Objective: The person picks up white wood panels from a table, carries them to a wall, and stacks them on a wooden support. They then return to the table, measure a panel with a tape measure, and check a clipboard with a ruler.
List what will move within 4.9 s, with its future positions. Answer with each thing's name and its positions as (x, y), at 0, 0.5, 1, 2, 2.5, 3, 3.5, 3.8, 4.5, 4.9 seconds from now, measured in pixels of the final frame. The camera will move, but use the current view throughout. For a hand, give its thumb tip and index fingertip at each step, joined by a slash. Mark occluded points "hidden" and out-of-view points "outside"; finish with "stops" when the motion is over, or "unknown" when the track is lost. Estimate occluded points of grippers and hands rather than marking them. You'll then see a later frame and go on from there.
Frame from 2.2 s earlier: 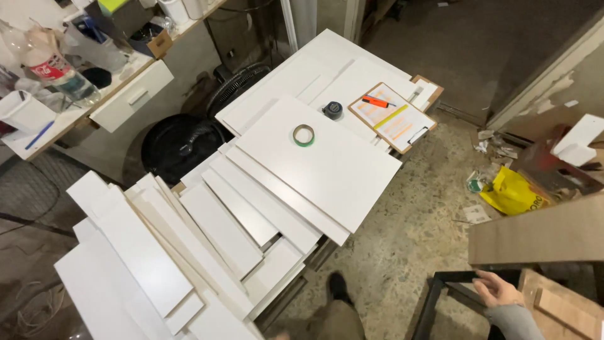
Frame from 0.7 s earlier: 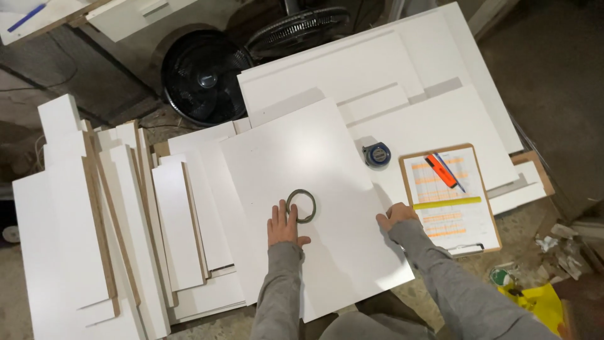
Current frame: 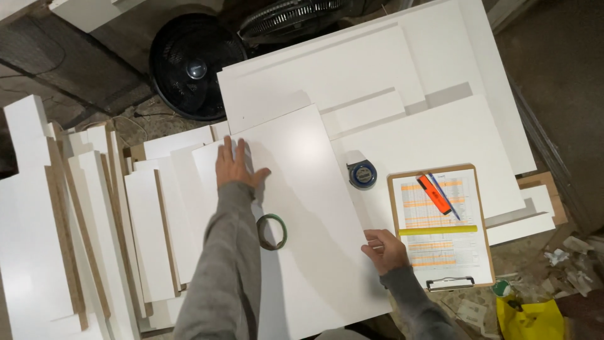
blue tape measure: (361, 174) (361, 174) (361, 174) (361, 174) (363, 177) outside (429, 286) (436, 277) (446, 281) (446, 283)
large white wood panel: (307, 222) (304, 219) (294, 228) stops
left hand: (269, 173)/(240, 140) (270, 163)/(247, 130) (250, 227)/(234, 223) (209, 278)/(195, 269) outside outside (256, 316)/(252, 311) (269, 303)/(262, 300) (274, 307)/(265, 303) (274, 309)/(265, 305)
right hand: (364, 248)/(367, 233) (367, 265)/(371, 250) (392, 299)/(401, 292) (368, 281)/(381, 260) (361, 197)/(368, 163) outside (421, 288)/(426, 271) (428, 294)/(439, 266) (442, 306)/(445, 269) (444, 306)/(445, 269)

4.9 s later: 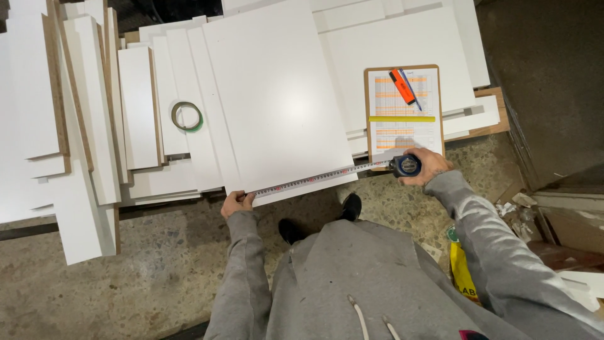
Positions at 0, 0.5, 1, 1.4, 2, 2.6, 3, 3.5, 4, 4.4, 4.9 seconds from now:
blue tape measure: (406, 165) (407, 168) (408, 169) (408, 168) (409, 168) (410, 166) (411, 166) (412, 168) (411, 169) (359, 149) (311, 121)
left hand: (251, 196)/(243, 194) (248, 197)/(241, 196) (249, 199)/(242, 197) (249, 198)/(241, 197) (249, 198)/(241, 197) (249, 200)/(241, 198) (248, 198)/(240, 198) (248, 200)/(240, 199) (239, 203)/(231, 200) (190, 184)/(179, 183) (243, 142)/(237, 135)
right hand: (402, 183)/(406, 155) (404, 185)/(410, 153) (405, 186)/(410, 154) (404, 186)/(410, 154) (404, 185)/(409, 154) (406, 183)/(409, 152) (408, 184)/(411, 153) (407, 185)/(411, 157) (410, 177)/(410, 159) (352, 160)/(364, 136) (312, 127)/(316, 100)

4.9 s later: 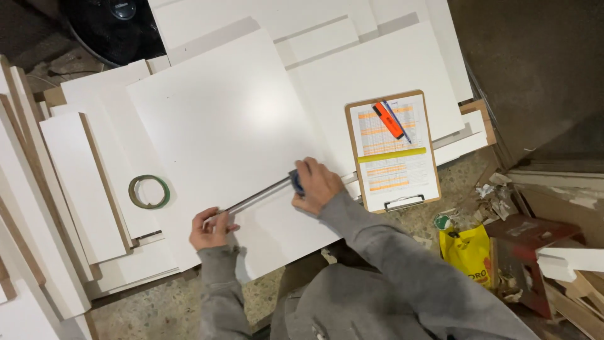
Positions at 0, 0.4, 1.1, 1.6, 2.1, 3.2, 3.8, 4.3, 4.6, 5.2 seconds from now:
blue tape measure: (297, 181) (247, 159) stops
left hand: (224, 215)/(215, 209) (228, 190)/(218, 183) (320, 152)/(292, 128) (319, 152)/(292, 128) stops
right hand: (301, 193)/(300, 163) (293, 183)/(300, 155) (376, 186)/(393, 156) (375, 189)/(392, 157) (376, 188)/(393, 159) (377, 188)/(394, 158) (377, 186)/(393, 157) (377, 188)/(392, 160) (377, 187)/(392, 158) (377, 183)/(392, 155)

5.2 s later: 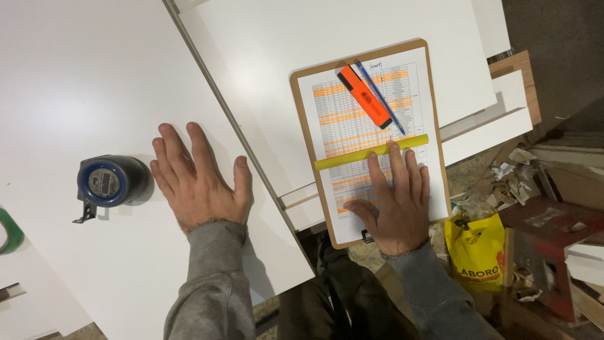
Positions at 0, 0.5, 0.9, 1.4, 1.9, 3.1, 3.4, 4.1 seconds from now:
orange highlighter and blue pen: (367, 96) (367, 96) (367, 96) (367, 96) (403, 59) stops
right hand: (347, 206)/(373, 160) (345, 205)/(373, 158) (346, 204)/(373, 158) (380, 145)/(413, 109) (400, 88)/(422, 72) (347, 194)/(372, 152) stops

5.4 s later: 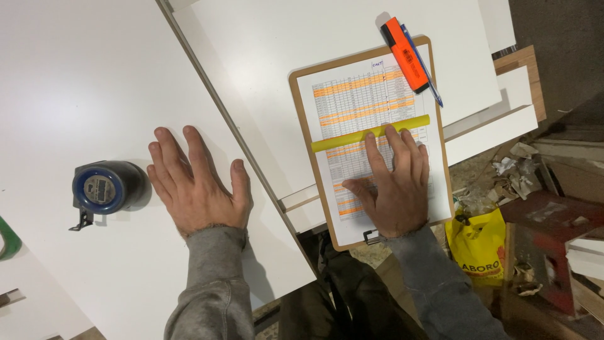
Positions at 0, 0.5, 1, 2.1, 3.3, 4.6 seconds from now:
right hand: (343, 186)/(369, 139) (343, 183)/(370, 136) (343, 182)/(369, 136) (343, 175)/(371, 131) (342, 173)/(370, 128) (376, 198)/(404, 155)

